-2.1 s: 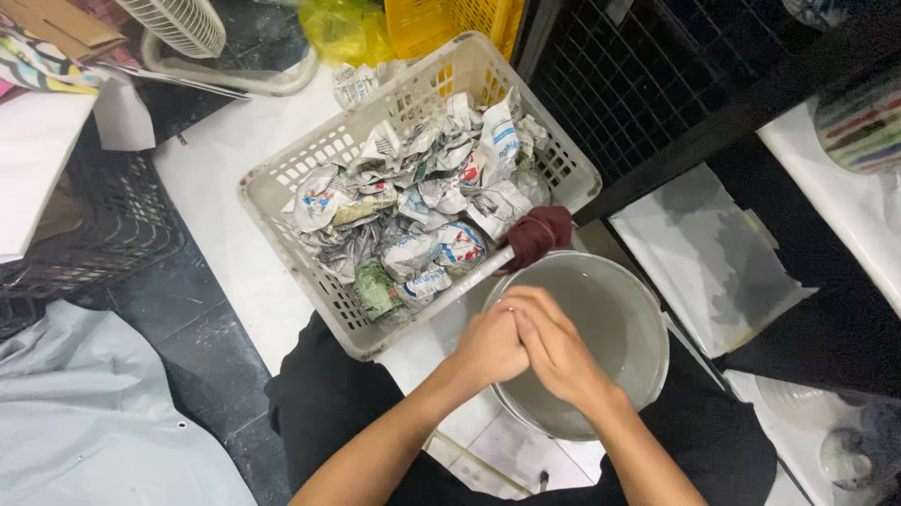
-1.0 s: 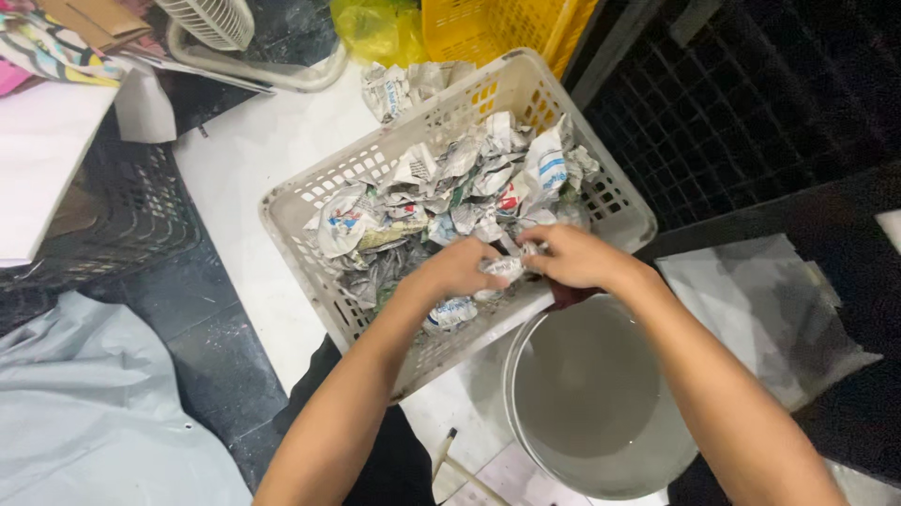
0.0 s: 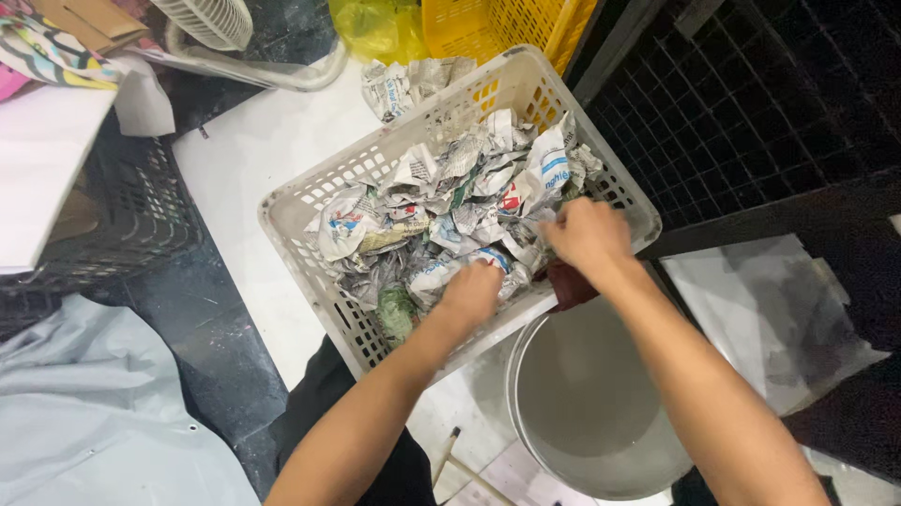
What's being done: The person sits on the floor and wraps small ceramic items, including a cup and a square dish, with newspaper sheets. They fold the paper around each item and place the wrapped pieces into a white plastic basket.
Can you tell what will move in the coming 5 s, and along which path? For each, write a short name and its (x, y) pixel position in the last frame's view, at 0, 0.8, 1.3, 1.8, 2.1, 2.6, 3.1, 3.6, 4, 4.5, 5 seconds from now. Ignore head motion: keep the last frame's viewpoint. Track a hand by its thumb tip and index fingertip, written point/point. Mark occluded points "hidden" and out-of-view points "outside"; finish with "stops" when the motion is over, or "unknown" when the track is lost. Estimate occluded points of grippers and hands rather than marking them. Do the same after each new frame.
newspaper piece with large blue headline: (549, 171) (562, 191) (596, 229) (554, 251) stops
torn newspaper sheet with small blue label: (583, 166) (583, 166) (583, 166) (559, 157) (556, 160) (564, 247) (584, 277) (609, 308) (596, 303) (574, 286) (561, 337)
left hand: (495, 295)/(495, 288) (525, 263)/(525, 191) (530, 257)/(532, 251) (480, 280)/(488, 271) (505, 261)/(495, 210) (528, 262)/(524, 247) (594, 394)/(609, 377) (563, 355)/(545, 299) (557, 343)/(555, 304) (522, 304)/(497, 256) (519, 283)/(533, 307)
right hand: (544, 227)/(561, 225) (573, 224)/(549, 185) (604, 246)/(602, 227) (565, 189)/(582, 139) (552, 174)/(569, 150) (596, 260)/(613, 204) (627, 387)/(638, 321) (645, 366)/(625, 345) (658, 361)/(663, 330) (609, 374)/(605, 336) (628, 378)/(610, 352)

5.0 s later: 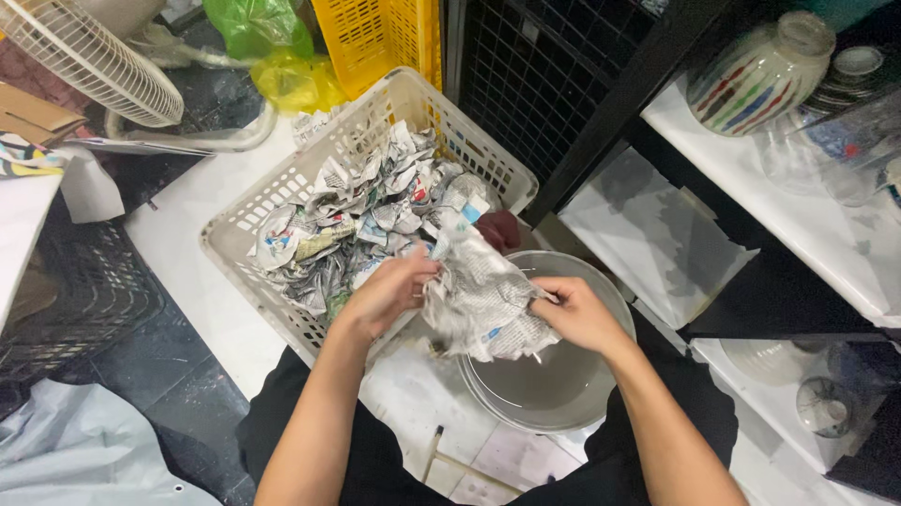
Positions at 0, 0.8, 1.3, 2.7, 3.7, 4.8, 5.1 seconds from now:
torn newspaper sheet with small blue label: (483, 298) (512, 248) (538, 255) (528, 302) (497, 239) (459, 241) (456, 240)
small clear glass cup: hidden hidden outside outside (526, 297) (492, 303) (488, 299)
left hand: (420, 246)/(444, 269) (444, 254)/(444, 251) (460, 292)/(466, 284) (524, 348)/(540, 317) (492, 292)/(460, 236) (467, 301)/(467, 257) (464, 294)/(454, 247)
right hand: (531, 306)/(514, 291) (591, 238)/(585, 233) (619, 231)/(615, 226) outside (527, 310)/(537, 274) (551, 247)/(503, 264) (540, 279)/(524, 261)

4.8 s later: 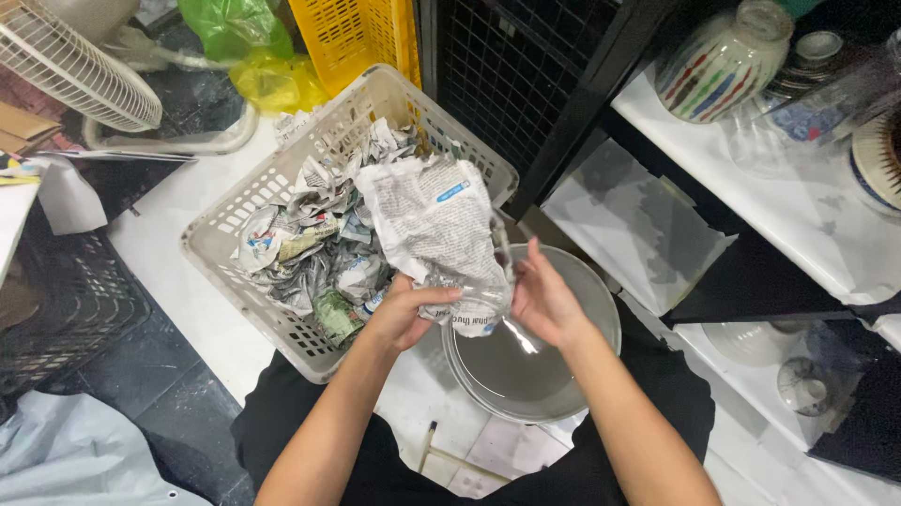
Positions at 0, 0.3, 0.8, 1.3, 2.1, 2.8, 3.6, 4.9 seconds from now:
torn newspaper sheet with small blue label: (443, 236) (441, 235) (445, 236) (460, 249) (471, 254) (452, 232) (459, 264) (485, 265)
left hand: (453, 295)/(453, 251) (451, 289)/(439, 243) (457, 297)/(453, 251) (451, 294)/(461, 272) (450, 348)/(469, 276) (461, 285)/(461, 254) (474, 306)/(485, 298) (470, 288)/(484, 279)
right hand: (535, 239)/(489, 257) (525, 271)/(509, 254) (506, 293)/(497, 264) (511, 303)/(505, 285) (523, 287)/(515, 281) (504, 317)/(498, 264) (496, 293)/(492, 283) (509, 284)/(507, 279)

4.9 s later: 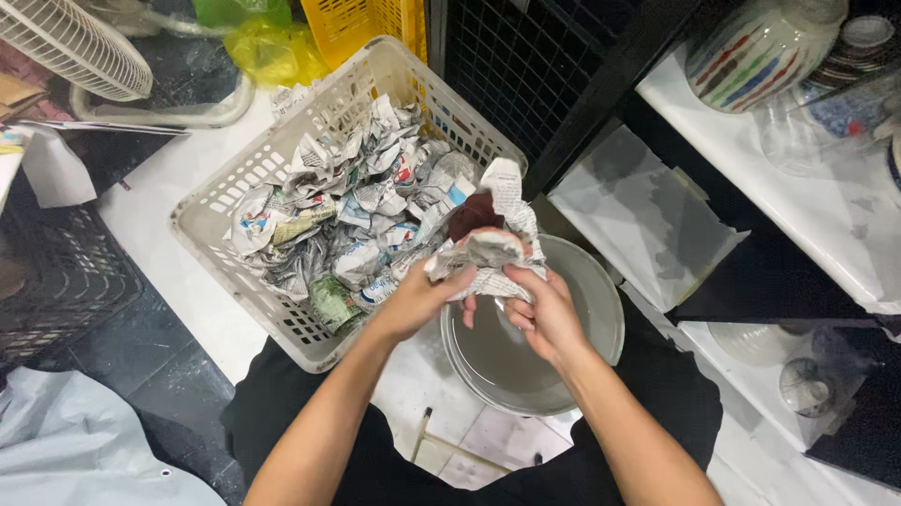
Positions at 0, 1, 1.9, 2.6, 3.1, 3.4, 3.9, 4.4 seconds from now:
torn newspaper sheet with small blue label: (489, 250) (511, 226) (491, 259) (479, 255) (490, 251) (491, 256) (480, 252) (486, 261)
left hand: (473, 274)/(487, 265) (472, 291)/(467, 248) (491, 302)/(483, 267) (459, 266)/(469, 259) (481, 276)/(474, 246) (493, 295)/(487, 259) (472, 273)/(475, 269) (484, 284)/(478, 266)
right hand: (513, 270)/(512, 265) (527, 255)/(530, 253) (511, 276)/(509, 280) (486, 301)/(487, 252) (496, 282)/(495, 253) (501, 275)/(496, 253) (495, 291)/(495, 252) (496, 280)/(492, 260)

